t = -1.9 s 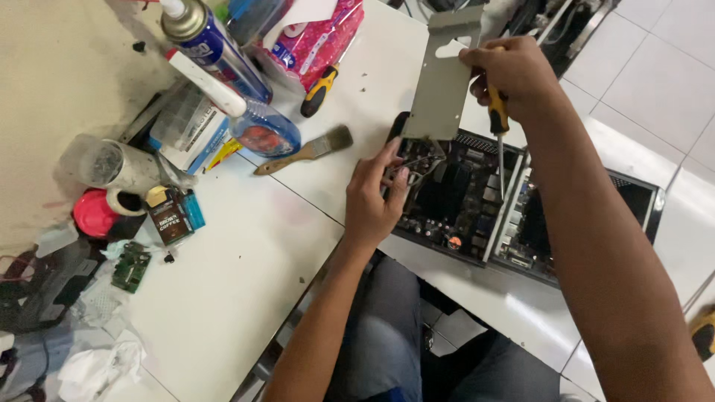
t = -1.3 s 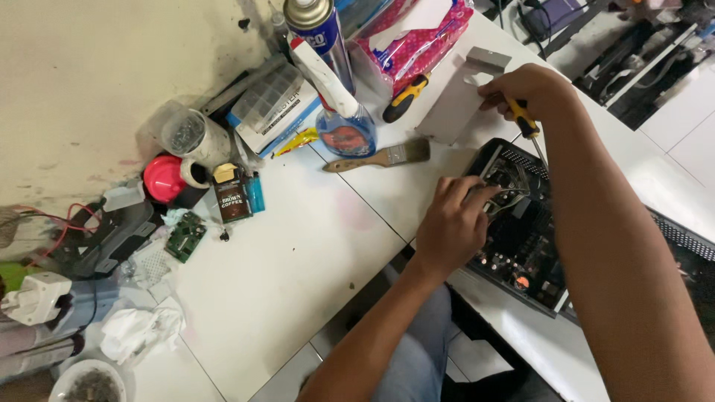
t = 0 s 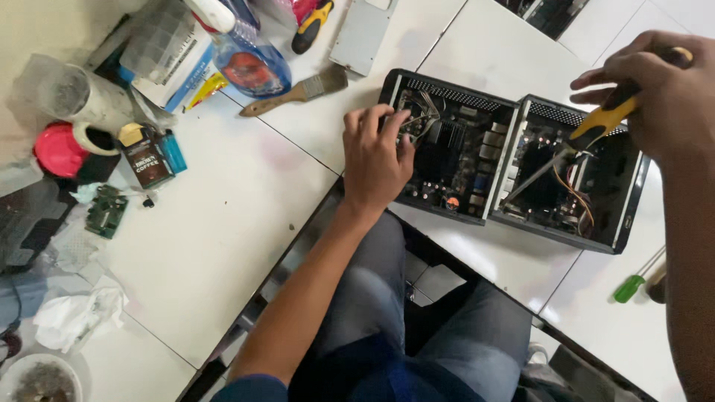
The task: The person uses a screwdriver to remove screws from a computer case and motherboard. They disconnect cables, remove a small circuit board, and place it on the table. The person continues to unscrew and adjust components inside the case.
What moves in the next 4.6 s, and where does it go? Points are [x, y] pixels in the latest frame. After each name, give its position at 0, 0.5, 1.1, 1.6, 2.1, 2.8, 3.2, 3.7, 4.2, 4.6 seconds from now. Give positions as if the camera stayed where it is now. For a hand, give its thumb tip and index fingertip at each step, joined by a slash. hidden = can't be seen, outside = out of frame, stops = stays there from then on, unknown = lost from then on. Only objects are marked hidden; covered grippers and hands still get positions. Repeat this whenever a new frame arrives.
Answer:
long yellow and black screwdriver: [590, 132] hidden hidden [488, 112] [531, 145] [531, 145] [531, 145] [531, 145] [533, 150] [535, 152]
bundle of grey wires: [422, 121] [420, 119] [418, 136] [423, 129] [423, 129] [416, 129] [414, 130] [421, 123] [429, 115] [424, 116]
left hand: [404, 136]/[407, 114] [401, 104]/[419, 57] [411, 93]/[414, 73] [398, 85]/[426, 76] [423, 99]/[432, 101] [397, 83]/[411, 74] [400, 90]/[409, 72] [406, 100]/[407, 100] [413, 102]/[414, 100] [409, 100]/[416, 88]
right hand: [609, 61]/[615, 77] [433, 94]/[431, 83] [419, 93]/[427, 90] [469, 90]/[476, 87] [499, 111]/[521, 91] [426, 84]/[430, 88] [425, 96]/[433, 94] [426, 96]/[432, 94] [467, 98]/[476, 76] [531, 165]/[539, 160]

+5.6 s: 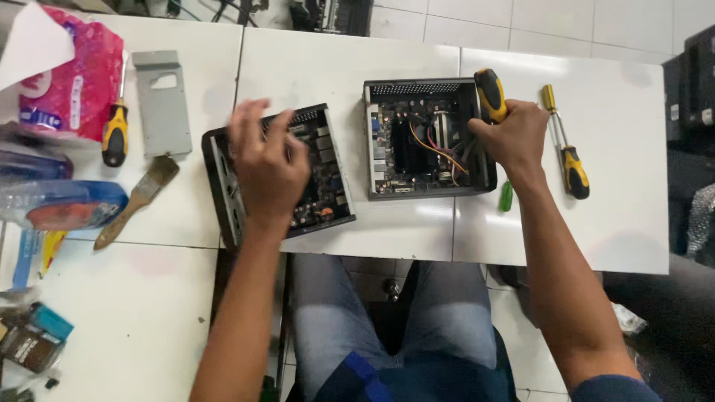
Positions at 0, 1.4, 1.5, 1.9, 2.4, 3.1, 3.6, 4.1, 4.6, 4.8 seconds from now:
long yellow and black screwdriver: [496, 112] [611, 153] [614, 154] [621, 154] [544, 155] [361, 161] [341, 179] stops
open black mini PC case with grey wires: [281, 175] [284, 178] [284, 178] [284, 178] [277, 181] [309, 178] [322, 182] [321, 179] [327, 175] [327, 175]
open black mini PC case with coloured wires: [429, 138] [525, 140] [529, 141] [531, 141] [494, 143] stops
bundle of grey wires: hidden [253, 162] [253, 162] [253, 162] [253, 162] [253, 162] [259, 177] [264, 176] [273, 177] [274, 172]
left hand: [283, 136]/[289, 112] [468, 134]/[490, 96] [471, 136]/[494, 96] [486, 133]/[502, 92] [305, 166]/[309, 148] [223, 167]/[205, 129] [225, 158]/[213, 129] [223, 157]/[213, 128] [248, 175]/[220, 133] [240, 173]/[215, 133]
right hand: [469, 120]/[491, 122] [592, 156]/[595, 161] [594, 157]/[596, 161] [603, 156]/[600, 162] [522, 163]/[519, 157] [352, 160]/[364, 133] [254, 158]/[256, 149] [264, 149]/[268, 148] stops

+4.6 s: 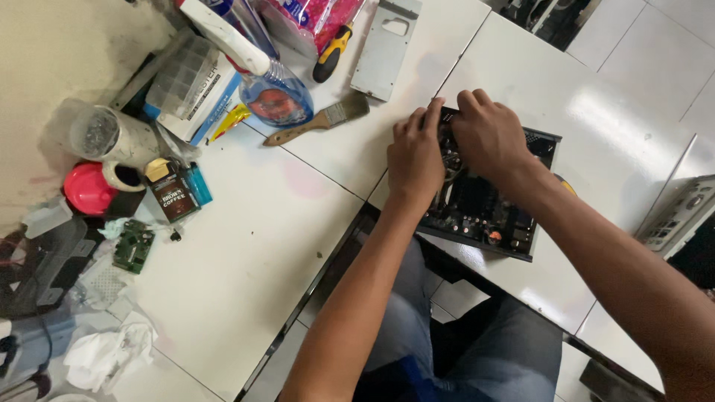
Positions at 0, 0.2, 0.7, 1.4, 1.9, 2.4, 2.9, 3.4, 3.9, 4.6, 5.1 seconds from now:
bundle of grey wires: [451, 162] [454, 158] [457, 152] [456, 158] [456, 158] [459, 153] [460, 157] [458, 166] [462, 162] [470, 153] [473, 150]
left hand: [432, 149]/[439, 99] [432, 145]/[438, 98] [435, 142]/[442, 101] [439, 140]/[445, 103] [444, 149]/[445, 101] [455, 147]/[447, 101] [437, 145]/[446, 103] [446, 141]/[447, 103] [442, 146]/[448, 100] [451, 145]/[450, 101] [460, 144]/[451, 103]
right hand: [455, 128]/[462, 130] [454, 132]/[466, 132] [471, 128]/[473, 132] [455, 129]/[461, 126] [471, 124]/[477, 136] [464, 117]/[470, 118] [473, 143]/[482, 158] [467, 131]/[476, 149] [474, 138]/[472, 133] [501, 133]/[497, 126] [491, 157]/[491, 145]

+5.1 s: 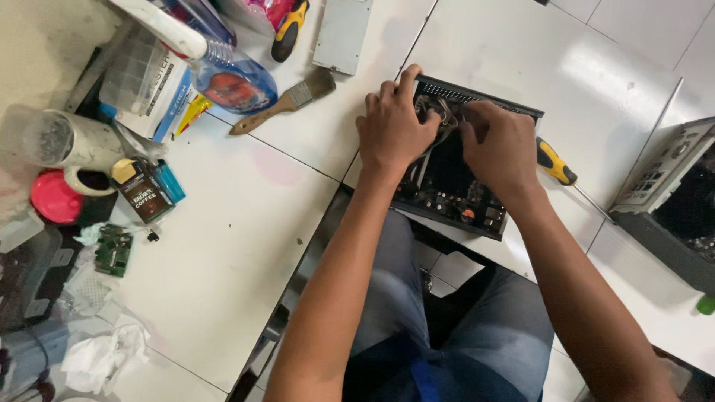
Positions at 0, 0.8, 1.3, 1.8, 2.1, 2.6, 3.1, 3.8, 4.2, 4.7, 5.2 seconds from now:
bundle of grey wires: [445, 117] [435, 129] [435, 134] [436, 125] [437, 123] [437, 124] [443, 120] [446, 113] [445, 112] [441, 119] [440, 120]
left hand: [430, 113]/[417, 69] [415, 115]/[412, 70] [415, 96]/[411, 80] [416, 99]/[413, 76] [409, 99]/[413, 74] [418, 101]/[411, 74] [420, 87]/[418, 68] [417, 88]/[420, 105] [424, 91]/[416, 108] [432, 91]/[419, 104] [431, 88]/[432, 82]
right hand: [463, 124]/[463, 110] [447, 94]/[449, 103] [444, 100]/[454, 117] [451, 99]/[449, 104] [450, 102]/[452, 102] [446, 96]/[452, 100] [486, 70]/[479, 69] [462, 76]/[459, 79] [461, 76]/[461, 87] [446, 101]/[452, 84] [476, 75]/[469, 74]

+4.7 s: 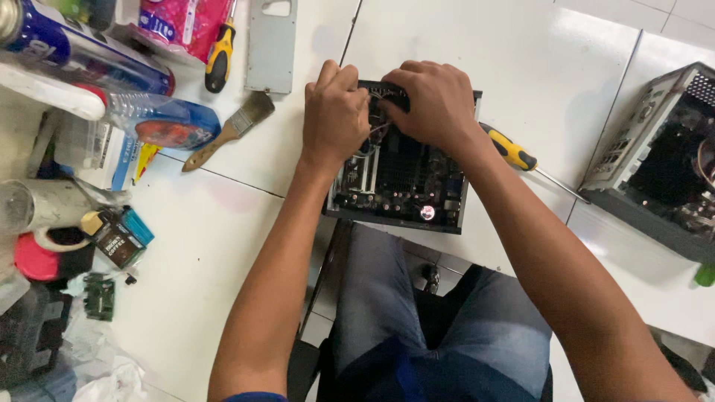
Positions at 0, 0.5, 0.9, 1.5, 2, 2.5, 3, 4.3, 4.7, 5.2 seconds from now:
bundle of grey wires: [379, 121] [369, 125] [379, 119] [372, 139] [374, 137] [376, 133] [383, 128] [395, 137] [384, 126] [383, 126]
left hand: [363, 94]/[353, 110] [353, 94]/[355, 87] [371, 112]/[364, 118] [352, 142]/[346, 148] [363, 140]/[360, 135] [378, 143]/[372, 117] [371, 138]/[367, 126] [379, 137]/[378, 130] [362, 130]/[368, 109] [367, 136]/[370, 139]
right hand: [382, 101]/[386, 82] [400, 71]/[395, 70] [396, 73]/[394, 72] [391, 97]/[379, 97] [386, 111]/[390, 111] [377, 108]/[386, 105] [388, 118]/[398, 106] [413, 145]/[418, 120] [384, 96]/[400, 111] [389, 107]/[404, 113]

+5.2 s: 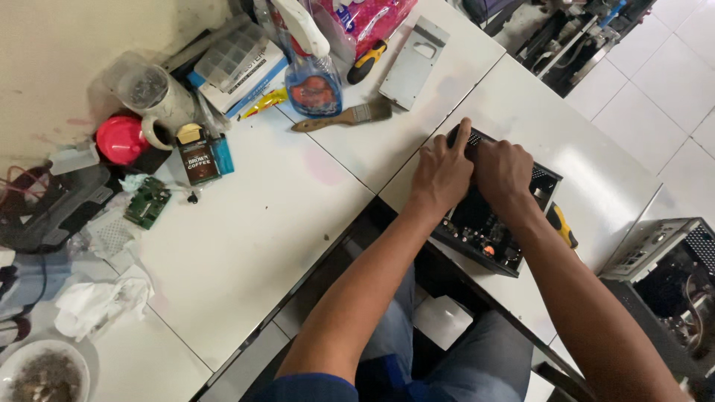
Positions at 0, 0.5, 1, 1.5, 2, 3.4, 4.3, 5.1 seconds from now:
long yellow and black screwdriver: [569, 238] [569, 238] [569, 238] [569, 238] [569, 238] [569, 238] [566, 237] [608, 179]
bundle of grey wires: [476, 169] [480, 168] [484, 189] [482, 175] [458, 164] [453, 128] [467, 136] [481, 147]
left hand: [460, 171]/[457, 175] [465, 166]/[463, 156] [454, 152]/[472, 137] [452, 135]/[468, 119] [460, 134]/[470, 118] [457, 152]/[461, 133] [489, 179]/[467, 127] [472, 175]/[472, 124]
right hand: [481, 158]/[488, 168] [492, 124]/[489, 138] [516, 193]/[519, 193] [498, 182]/[497, 166] [476, 171]/[478, 170] [501, 161]/[496, 152] [545, 237]/[556, 213] [600, 176]/[627, 173]

